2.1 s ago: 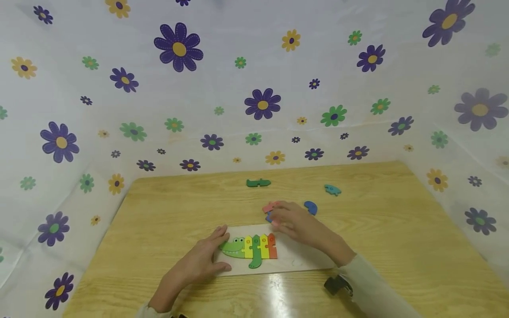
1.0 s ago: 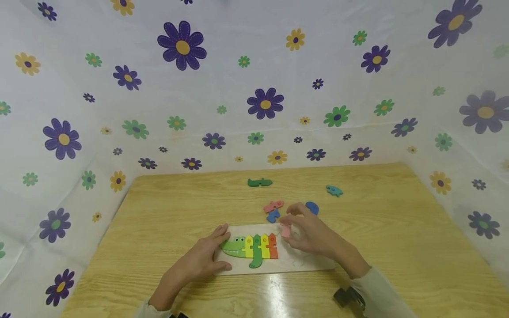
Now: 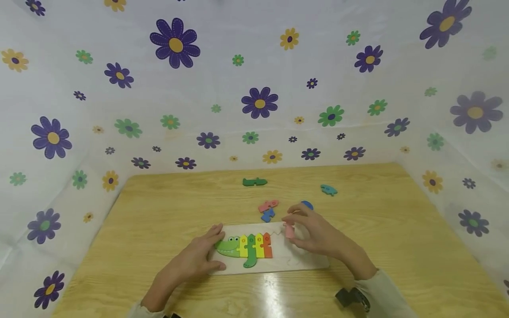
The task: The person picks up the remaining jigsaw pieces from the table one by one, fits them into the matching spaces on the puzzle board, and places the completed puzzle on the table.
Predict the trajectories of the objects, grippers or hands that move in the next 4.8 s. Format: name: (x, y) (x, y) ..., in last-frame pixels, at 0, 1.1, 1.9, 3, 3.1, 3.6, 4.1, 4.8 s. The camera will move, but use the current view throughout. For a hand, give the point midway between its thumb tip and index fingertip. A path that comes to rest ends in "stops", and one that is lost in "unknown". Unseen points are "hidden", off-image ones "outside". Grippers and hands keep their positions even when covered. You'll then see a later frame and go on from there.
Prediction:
light pink puzzle piece: (289, 231) (292, 231) (288, 234) (282, 242) (281, 241) (280, 244) (279, 245) (278, 247)
right hand: (286, 228) (289, 229) (286, 234) (280, 241) (279, 242) (278, 243) (277, 246) (275, 247)

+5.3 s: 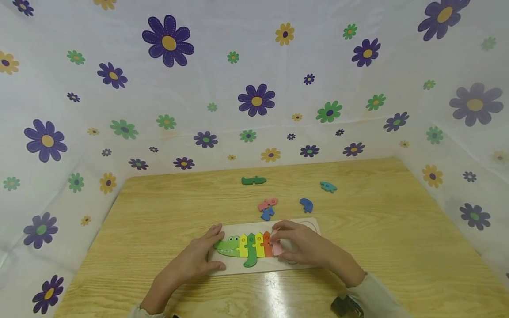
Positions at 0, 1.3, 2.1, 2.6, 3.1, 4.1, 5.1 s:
right hand: (274, 248) (275, 248) (275, 247) (274, 245) (276, 241) (279, 228) (275, 216)

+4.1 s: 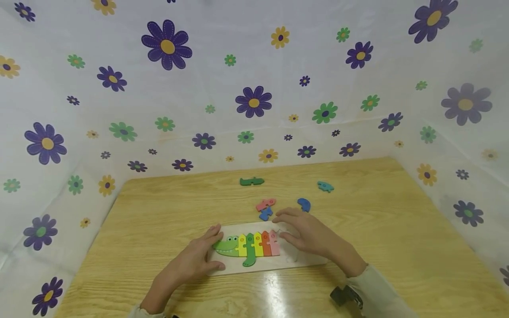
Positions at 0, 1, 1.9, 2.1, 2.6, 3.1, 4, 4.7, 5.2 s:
right hand: (277, 227) (273, 216) (271, 205) (271, 203) (269, 198) (266, 196) (263, 199) (262, 204) (264, 206)

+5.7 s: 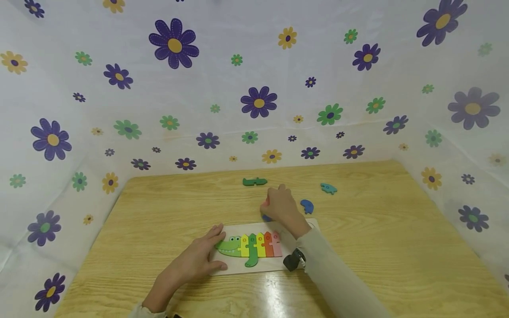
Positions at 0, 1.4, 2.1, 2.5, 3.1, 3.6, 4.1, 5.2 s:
dark pink puzzle piece: (268, 201) (279, 202) (286, 206) (292, 208) (298, 215) (300, 218) (299, 223) (297, 228)
right hand: (269, 205) (279, 198) (285, 203) (291, 205) (295, 211) (297, 216) (296, 221) (295, 227)

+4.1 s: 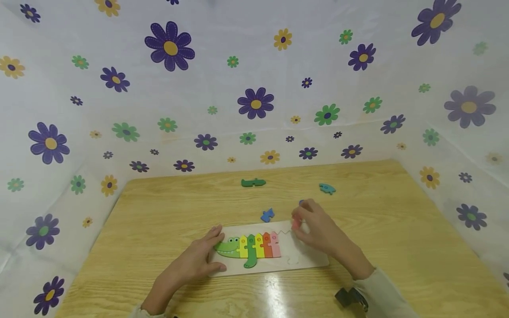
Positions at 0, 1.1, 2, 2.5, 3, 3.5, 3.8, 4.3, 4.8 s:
dark pink puzzle piece: (297, 223) (296, 229) (292, 235) (290, 238) (288, 243) (285, 244) stops
right hand: (294, 221) (293, 228) (291, 234) (288, 238) (285, 241) (283, 244) stops

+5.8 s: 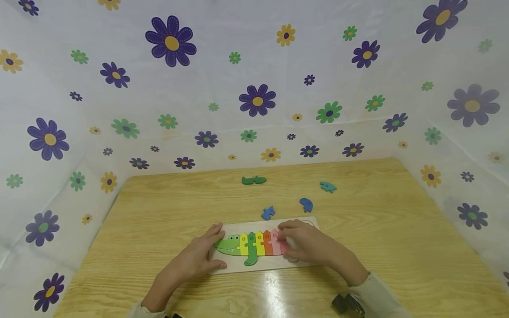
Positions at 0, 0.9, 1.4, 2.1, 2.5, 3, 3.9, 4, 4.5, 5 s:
right hand: (282, 245) (282, 241) (282, 235) (282, 224) (282, 219) (281, 213) (277, 204) (278, 202) (275, 197) (272, 195)

